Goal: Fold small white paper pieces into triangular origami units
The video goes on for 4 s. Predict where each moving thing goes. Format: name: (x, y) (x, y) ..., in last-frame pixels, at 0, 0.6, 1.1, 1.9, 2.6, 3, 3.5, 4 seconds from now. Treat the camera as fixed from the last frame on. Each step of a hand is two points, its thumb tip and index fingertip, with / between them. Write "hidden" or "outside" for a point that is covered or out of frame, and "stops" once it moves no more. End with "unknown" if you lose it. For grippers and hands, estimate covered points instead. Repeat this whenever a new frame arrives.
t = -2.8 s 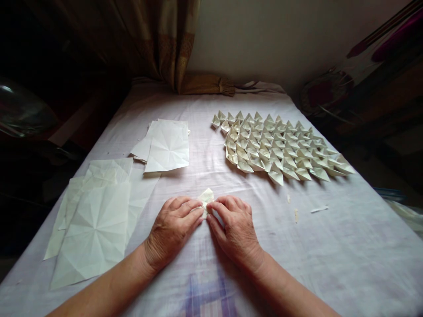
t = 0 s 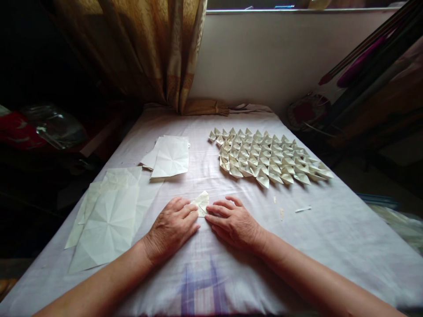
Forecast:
left hand: (198, 222)/(199, 215) (199, 211)/(201, 213) (206, 220)/(205, 209) (208, 217)/(209, 209) (191, 213)/(202, 210) (193, 210)/(193, 212) (192, 205)/(190, 210) (191, 205)/(193, 204)
right hand: (211, 223)/(204, 220) (215, 199)/(203, 191) (220, 208)/(212, 202) (219, 215)/(208, 208) (210, 213)/(209, 210) (213, 203)/(213, 207) (211, 200)/(215, 205) (213, 200)/(211, 201)

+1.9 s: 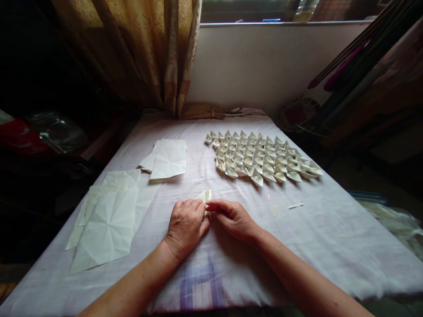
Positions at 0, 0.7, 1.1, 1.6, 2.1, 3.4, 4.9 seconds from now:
small folded white paper: (206, 200) (202, 205) (200, 206) (199, 207) (200, 206) (203, 206) (200, 203)
left hand: (206, 216)/(207, 209) (190, 213)/(200, 210) (191, 210)/(191, 212) (190, 205)/(188, 210) (189, 205)/(192, 204) (199, 204)/(201, 199) (190, 209)/(190, 209)
right hand: (215, 214)/(206, 207) (208, 212)/(207, 210) (210, 203)/(211, 207) (209, 200)/(213, 204) (210, 200)/(208, 201) (211, 198)/(213, 200) (211, 207)/(208, 207)

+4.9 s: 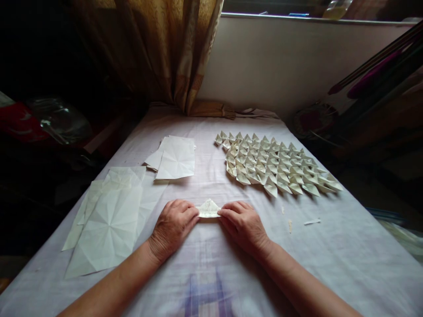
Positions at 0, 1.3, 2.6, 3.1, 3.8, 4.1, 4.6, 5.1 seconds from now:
small folded white paper: (209, 210) (210, 206) (210, 207) (214, 207) (214, 198) (203, 190) (204, 191) (206, 195)
left hand: (198, 215)/(198, 216) (199, 207)/(196, 211) (195, 209)/(195, 211) (208, 214)/(210, 208) (206, 194)/(205, 191) (198, 184)/(195, 184) (198, 187)/(198, 186) (201, 193)/(203, 197)
right hand: (221, 215)/(218, 214) (222, 207)/(227, 212) (224, 210)/(227, 212) (225, 210)/(225, 209) (226, 196)/(223, 200) (218, 176)/(211, 182) (214, 184)/(210, 183) (213, 184)/(209, 187)

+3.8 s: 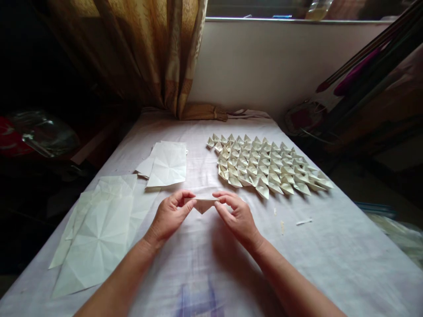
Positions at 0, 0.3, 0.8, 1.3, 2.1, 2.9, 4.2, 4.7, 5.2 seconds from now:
small folded white paper: (204, 204) (193, 197) (195, 197) (197, 202) (196, 203) (195, 205) (197, 195) (194, 199) (194, 201)
left hand: (196, 201)/(195, 197) (187, 191)/(186, 191) (189, 194)/(190, 192) (191, 200)/(195, 203) (193, 200)/(194, 208) (194, 201)/(192, 202) (189, 192)/(191, 196) (189, 193)/(187, 199) (187, 195)/(185, 198)
right hand: (216, 202)/(213, 206) (207, 182)/(201, 188) (203, 191)/(200, 189) (202, 190)/(200, 193) (199, 193)/(200, 198) (198, 195)/(206, 204) (204, 187)/(208, 197) (202, 191)/(205, 202) (201, 193)/(202, 196)

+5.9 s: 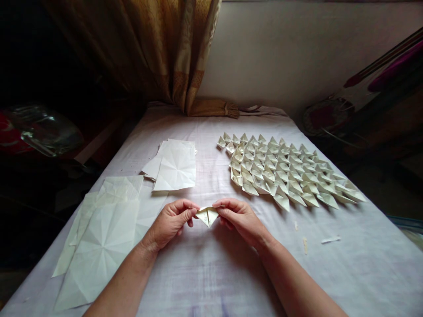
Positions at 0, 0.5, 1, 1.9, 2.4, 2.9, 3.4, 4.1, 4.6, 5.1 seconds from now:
small folded white paper: (208, 216) (207, 215) (204, 220) (204, 218) (202, 213) (205, 210) (200, 216) (201, 204) (204, 202) (206, 203)
left hand: (199, 211)/(199, 211) (199, 207)/(196, 213) (206, 216)/(204, 211) (207, 224)/(202, 215) (199, 216)/(199, 209) (192, 207)/(196, 207) (190, 211)/(191, 208) (194, 208)/(192, 201) (191, 204)/(192, 203) (193, 205)/(194, 207)
right hand: (215, 210)/(213, 209) (217, 211)/(213, 210) (214, 215)/(210, 214) (210, 214)/(210, 214) (211, 218)/(207, 212) (213, 214)/(212, 209) (212, 218)/(208, 212) (211, 211)/(209, 207) (215, 206)/(212, 205) (213, 207)/(212, 207)

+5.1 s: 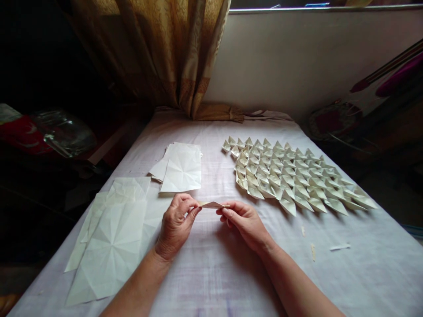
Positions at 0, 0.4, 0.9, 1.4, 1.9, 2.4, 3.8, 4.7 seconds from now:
left hand: (200, 207)/(201, 209) (201, 206)/(197, 211) (200, 205)/(193, 205) (201, 206)/(195, 209) (199, 208)/(197, 210) (200, 209)/(198, 211) (200, 204)/(198, 205) (203, 210)/(201, 211)

